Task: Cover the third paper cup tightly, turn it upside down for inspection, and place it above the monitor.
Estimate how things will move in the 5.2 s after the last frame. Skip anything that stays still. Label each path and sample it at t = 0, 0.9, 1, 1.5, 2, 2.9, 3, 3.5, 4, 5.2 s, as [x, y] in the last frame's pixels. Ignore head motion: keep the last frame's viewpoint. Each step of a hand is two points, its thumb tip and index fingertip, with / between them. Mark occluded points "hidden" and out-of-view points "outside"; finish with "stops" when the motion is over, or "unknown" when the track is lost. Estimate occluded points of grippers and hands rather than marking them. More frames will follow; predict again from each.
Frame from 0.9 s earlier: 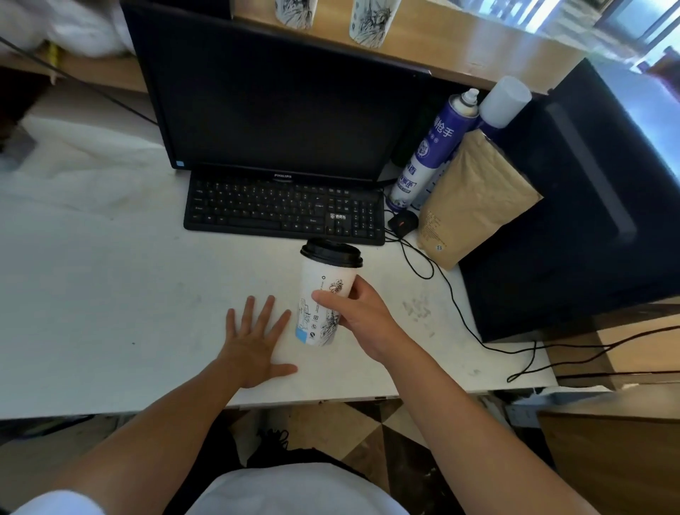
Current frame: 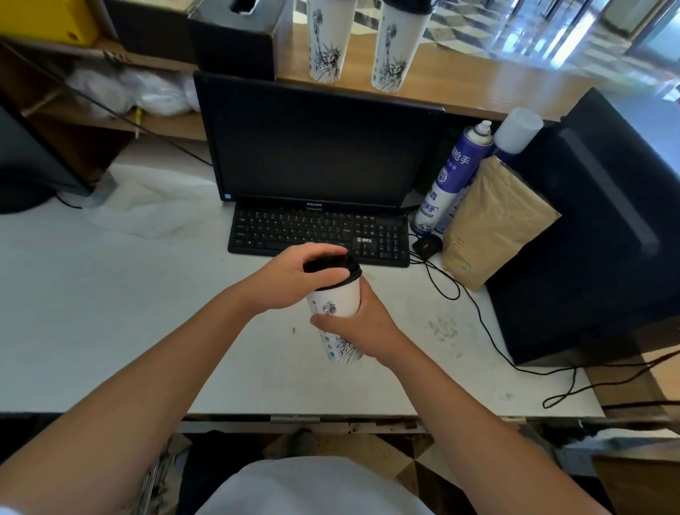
white printed paper cup with black lid: [337, 308] [339, 302] [339, 300] [338, 295] [338, 287] [334, 285] [333, 286] [329, 288] [321, 287] [357, 225]
left hand: [343, 268]/[348, 248] [337, 245]/[346, 231] [336, 248]/[342, 229] [338, 258]/[336, 225] [345, 252]/[331, 213] [340, 252]/[324, 214] [339, 253]/[324, 214] [338, 253]/[319, 214] [325, 233]/[308, 217] [249, 344]/[221, 320]
right hand: [310, 318]/[333, 279] [320, 315]/[328, 274] [320, 312]/[325, 273] [318, 303]/[327, 266] [311, 287]/[333, 248] [304, 291]/[331, 245] [304, 291]/[331, 245] [299, 294]/[318, 249] [296, 290]/[317, 255] [338, 261]/[344, 207]

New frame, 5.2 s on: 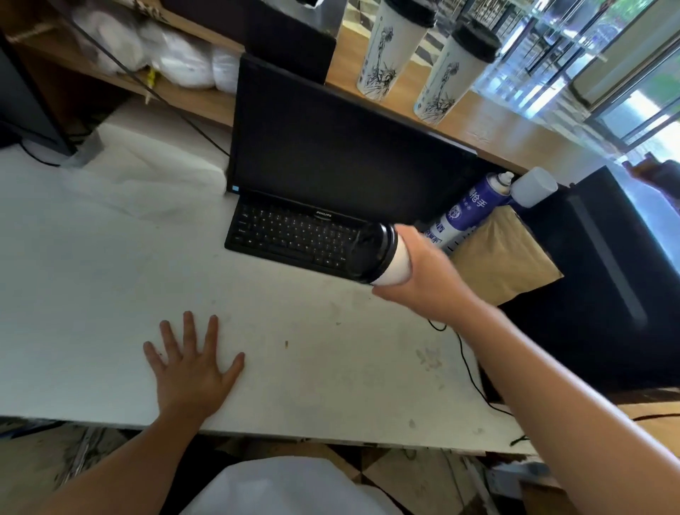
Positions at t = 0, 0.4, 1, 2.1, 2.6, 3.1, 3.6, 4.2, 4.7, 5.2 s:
white printed paper cup with black lid: [395, 258] [408, 241] [401, 280] [374, 308] [383, 289] [431, 243] [520, 137] [520, 101] [510, 103] [508, 103]
left hand: [240, 355]/[209, 323] [241, 354]/[208, 321] [239, 354]/[206, 319] [251, 356]/[224, 320] [381, 326]/[390, 274] [427, 276]/[436, 230] [513, 165]/[514, 124] [517, 123]/[516, 90] [502, 126]/[508, 94] [507, 137]/[491, 84]
right hand: [370, 291]/[382, 236] [392, 257]/[368, 225] [394, 309]/[371, 262] [363, 322]/[368, 283] [369, 305]/[384, 259] [416, 255]/[435, 217] [507, 137]/[541, 115] [514, 99]/[531, 90] [504, 106]/[525, 92] [496, 116]/[528, 95]

